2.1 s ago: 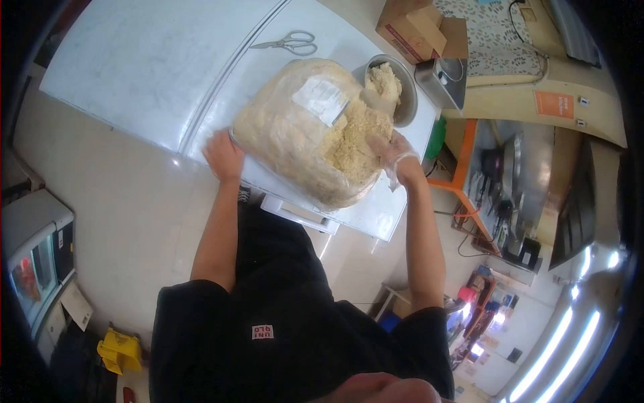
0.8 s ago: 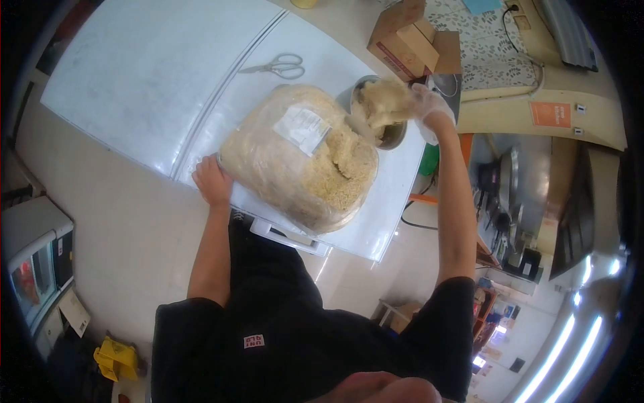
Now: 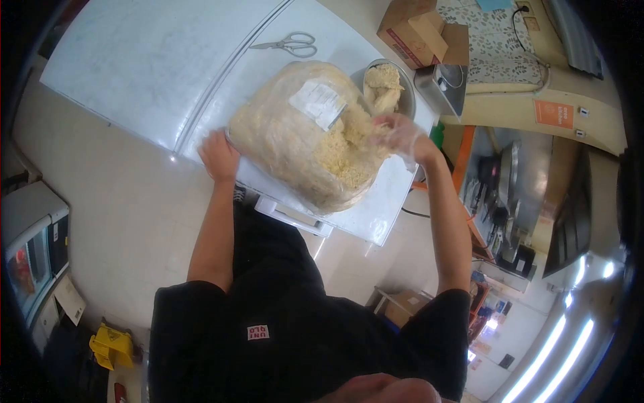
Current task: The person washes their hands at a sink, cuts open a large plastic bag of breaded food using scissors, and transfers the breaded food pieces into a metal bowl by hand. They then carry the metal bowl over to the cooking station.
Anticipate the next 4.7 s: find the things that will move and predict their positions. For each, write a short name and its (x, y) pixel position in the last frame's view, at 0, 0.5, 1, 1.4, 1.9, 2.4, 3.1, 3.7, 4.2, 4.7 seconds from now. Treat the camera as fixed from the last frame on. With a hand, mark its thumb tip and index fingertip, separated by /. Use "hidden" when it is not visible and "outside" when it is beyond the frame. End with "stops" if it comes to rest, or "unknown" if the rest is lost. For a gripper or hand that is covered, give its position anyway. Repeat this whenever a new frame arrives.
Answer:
breaded food piece: (362, 129) (358, 144) (357, 147) (373, 128) (396, 90) (379, 89) (379, 89) (379, 89) (379, 89) hidden
breaded food piece: hidden hidden hidden hidden hidden (341, 134) (340, 130) (343, 138) (372, 126) (422, 105)
right hand: (369, 142)/(376, 127) (354, 177)/(367, 150) (364, 169)/(374, 140) (380, 137)/(391, 114) (433, 96)/(441, 84) (317, 142)/(327, 113) (353, 133)/(360, 114) (346, 145)/(351, 125) (395, 130)/(398, 115) (462, 102)/(441, 92)

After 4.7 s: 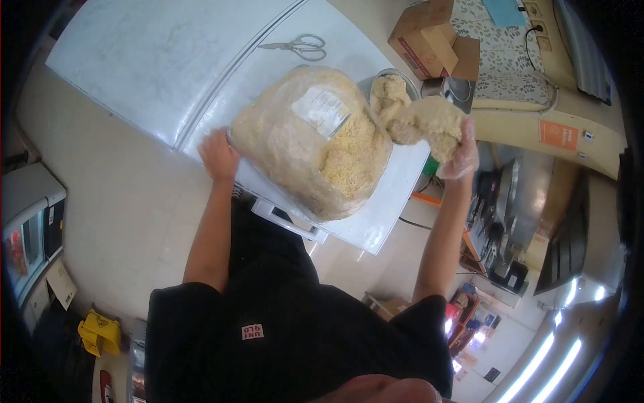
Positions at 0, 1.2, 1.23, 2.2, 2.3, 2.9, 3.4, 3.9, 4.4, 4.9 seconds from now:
breaded food piece: (429, 123) (389, 97) (389, 97) (389, 97) (389, 97) hidden hidden hidden hidden hidden
breaded food piece: hidden (341, 169) (342, 168) (396, 140) (410, 128) (396, 113) stops
left hand: (231, 144)/(226, 129) (231, 142)/(227, 130) (231, 142)/(227, 130) (229, 143)/(226, 130) (229, 142)/(226, 130) (219, 127)/(221, 120) (305, 160)/(323, 144) (219, 124)/(225, 118) (393, 147)/(395, 143) (393, 220)/(401, 202)
right hand: (469, 121)/(449, 109) (339, 172)/(345, 152) (341, 172)/(346, 152) (407, 136)/(416, 128) (429, 123)/(429, 116) (320, 105)/(318, 89) (377, 170)/(370, 170) (400, 212)/(398, 205) (410, 226)/(409, 222) (409, 223)/(432, 211)

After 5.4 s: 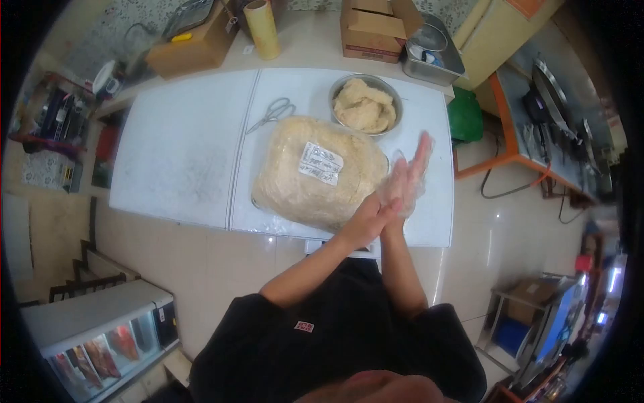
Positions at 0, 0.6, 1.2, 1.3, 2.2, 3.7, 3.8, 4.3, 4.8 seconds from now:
round metal bowl: (366, 105) (366, 105) (366, 105) (366, 105) (366, 105) (425, 160) (426, 162) (423, 149) (423, 149)
clear plastic glove: (404, 183) (449, 183) (426, 177) (422, 176) (348, 187) (342, 201) (342, 201) (328, 168) (359, 160)
left hand: (399, 203)/(400, 174) (369, 217)/(372, 189) (329, 185)/(327, 177) (337, 189)/(334, 180) (346, 175)/(348, 171) (266, 121)/(266, 110) (267, 123)/(264, 112) (321, 143)/(324, 137) (329, 144)/(328, 138)
right hand: (395, 159)/(423, 136) (441, 201)/(452, 183) (418, 193)/(418, 175) (418, 190)/(416, 176) (323, 211)/(318, 201) (441, 184)/(438, 185) (441, 185)/(437, 186) (414, 160)/(410, 153) (392, 153)/(393, 148)

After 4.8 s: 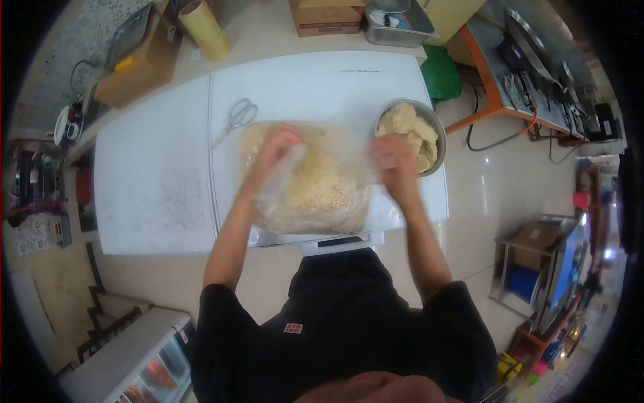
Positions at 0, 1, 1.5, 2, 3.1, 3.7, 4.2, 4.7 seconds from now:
round metal bowl: (410, 137) (409, 140) (480, 175) (528, 134) (519, 88) stops
grey scissors: (235, 121) (228, 113) (167, 187) (478, 150) (578, 178) (592, 225) (577, 239) hidden
clear plastic glove: (337, 153) (408, 141) (486, 171) (533, 132) (552, 106) stops
left hand: (301, 153)/(298, 146) (224, 121)/(218, 120) (176, 192)/(170, 183) (465, 154)/(450, 148) (568, 175)/(567, 169) (576, 163)/(574, 162) (569, 167)/(567, 167) (568, 134)/(567, 134)
right hand: (373, 151)/(374, 145) (422, 160)/(412, 159) (479, 202)/(469, 192) (530, 150)/(525, 144) (572, 178)/(570, 177) (590, 227)/(590, 227) (575, 242)/(577, 241) (578, 211)/(577, 210)

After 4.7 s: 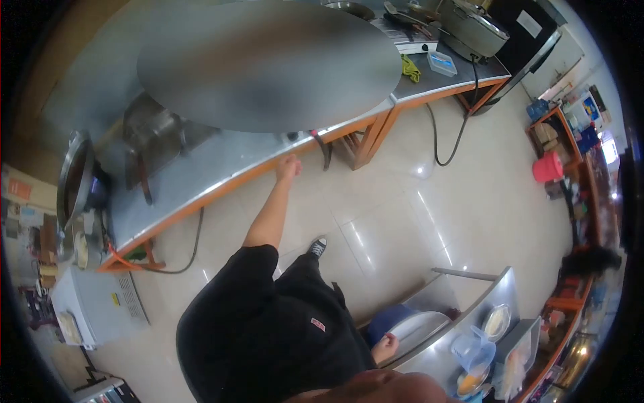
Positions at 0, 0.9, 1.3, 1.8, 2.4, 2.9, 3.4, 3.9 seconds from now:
clear plastic glove: (74, 264) (74, 264) (74, 264) (74, 264) (74, 264) (77, 259) (64, 278) (74, 286)
left hand: (294, 155)/(296, 157) (278, 140)/(278, 141) (279, 138)/(277, 139) (275, 297)/(278, 298) (176, 347)/(179, 342) (135, 381)/(137, 377) (72, 320)/(73, 316) (76, 288)/(76, 288)
right hand: (388, 340)/(388, 336) (384, 329)/(381, 328) (388, 329)/(386, 329) (390, 277)/(387, 277) (156, 292)/(158, 292) (74, 265)/(74, 262) (66, 286)/(65, 284) (72, 297)/(70, 294)

